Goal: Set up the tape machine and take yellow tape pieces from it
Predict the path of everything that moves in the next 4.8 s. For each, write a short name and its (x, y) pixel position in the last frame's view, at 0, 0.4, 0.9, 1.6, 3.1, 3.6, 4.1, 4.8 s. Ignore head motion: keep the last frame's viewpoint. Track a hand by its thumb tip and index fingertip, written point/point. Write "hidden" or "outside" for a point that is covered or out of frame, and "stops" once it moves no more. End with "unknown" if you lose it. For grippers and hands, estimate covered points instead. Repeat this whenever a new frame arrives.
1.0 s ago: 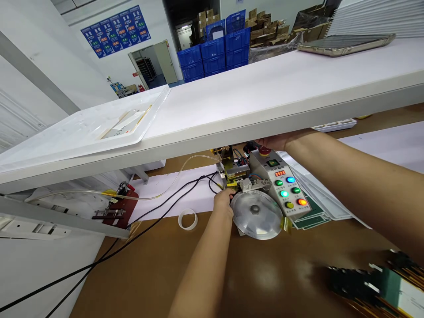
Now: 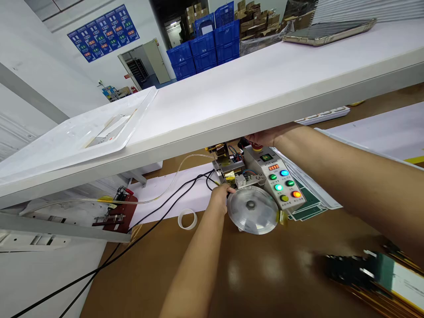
right hand: (257, 111)/(253, 111) (257, 113)/(249, 112) (252, 118)/(249, 115) (252, 118)/(250, 114) (253, 118)/(251, 117) (251, 119)/(251, 118) (250, 119)/(249, 119) (250, 144)/(252, 142)

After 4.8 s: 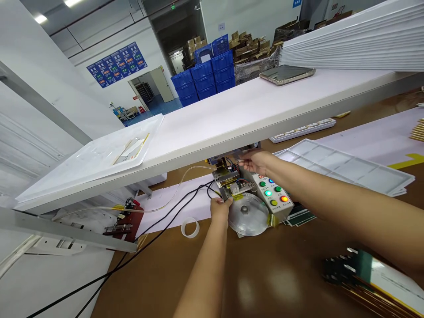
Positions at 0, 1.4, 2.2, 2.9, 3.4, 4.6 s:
tape machine cover with yellow label: (232, 154) (229, 169) stops
left hand: (230, 198)/(222, 200) (223, 189)/(225, 187) (216, 259)/(213, 249) (231, 282)/(226, 267) (231, 288)/(227, 271) (232, 287)/(227, 270)
right hand: (240, 156)/(240, 155) (281, 217)/(286, 220) (300, 212)/(288, 197) (297, 208)/(273, 193) unknown

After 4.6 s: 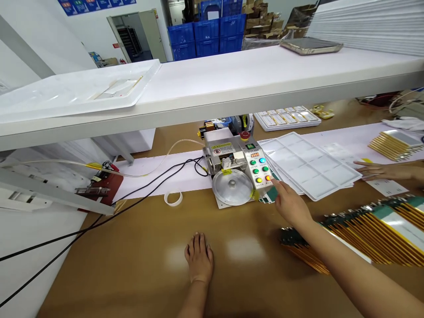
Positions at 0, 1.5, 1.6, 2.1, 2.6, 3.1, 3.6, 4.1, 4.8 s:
yellow tape piece: (256, 195) (256, 195) (256, 195) (256, 195) (256, 195) (256, 195) (256, 195) (260, 192) (248, 276)
right hand: (281, 195)/(271, 179) (276, 199)/(270, 179) (282, 201)/(283, 179) (295, 203)/(294, 186) (286, 193)/(273, 176) (283, 197)/(272, 178) (263, 192)/(260, 199) (261, 189)/(265, 191) (248, 278)/(250, 277)

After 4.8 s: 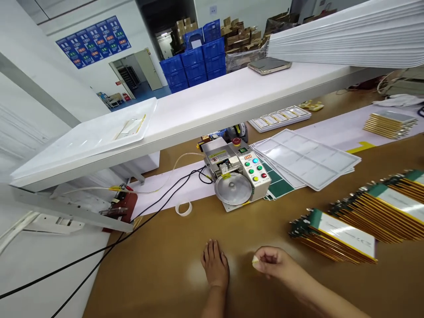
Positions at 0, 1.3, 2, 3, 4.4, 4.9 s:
yellow tape piece: (253, 262) (274, 261) (268, 249) (260, 244) (262, 247) (246, 232)
yellow tape piece: (227, 177) (227, 177) (227, 177) (227, 177) (217, 191) (212, 254)
left hand: (219, 253)/(215, 241) (217, 248)/(216, 235) (214, 244)/(212, 236) (207, 232)/(210, 236) (211, 193)/(212, 192) (208, 239)/(216, 235)
right hand: (253, 264)/(257, 265) (279, 251)/(280, 252) (273, 243)/(274, 240) (271, 244)/(273, 243) (271, 245)/(273, 244) (256, 227)/(256, 221)

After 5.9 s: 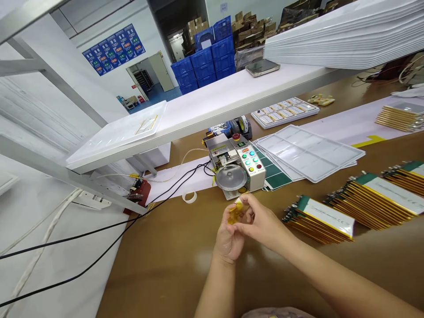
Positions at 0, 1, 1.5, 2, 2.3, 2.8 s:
yellow tape piece: (237, 210) (289, 281) hidden hidden hidden hidden
yellow tape piece: (234, 216) outside hidden hidden hidden hidden
left hand: (228, 224)/(234, 206) (291, 293)/(295, 279) unknown
right hand: (236, 225)/(237, 206) (294, 291)/(294, 257) unknown

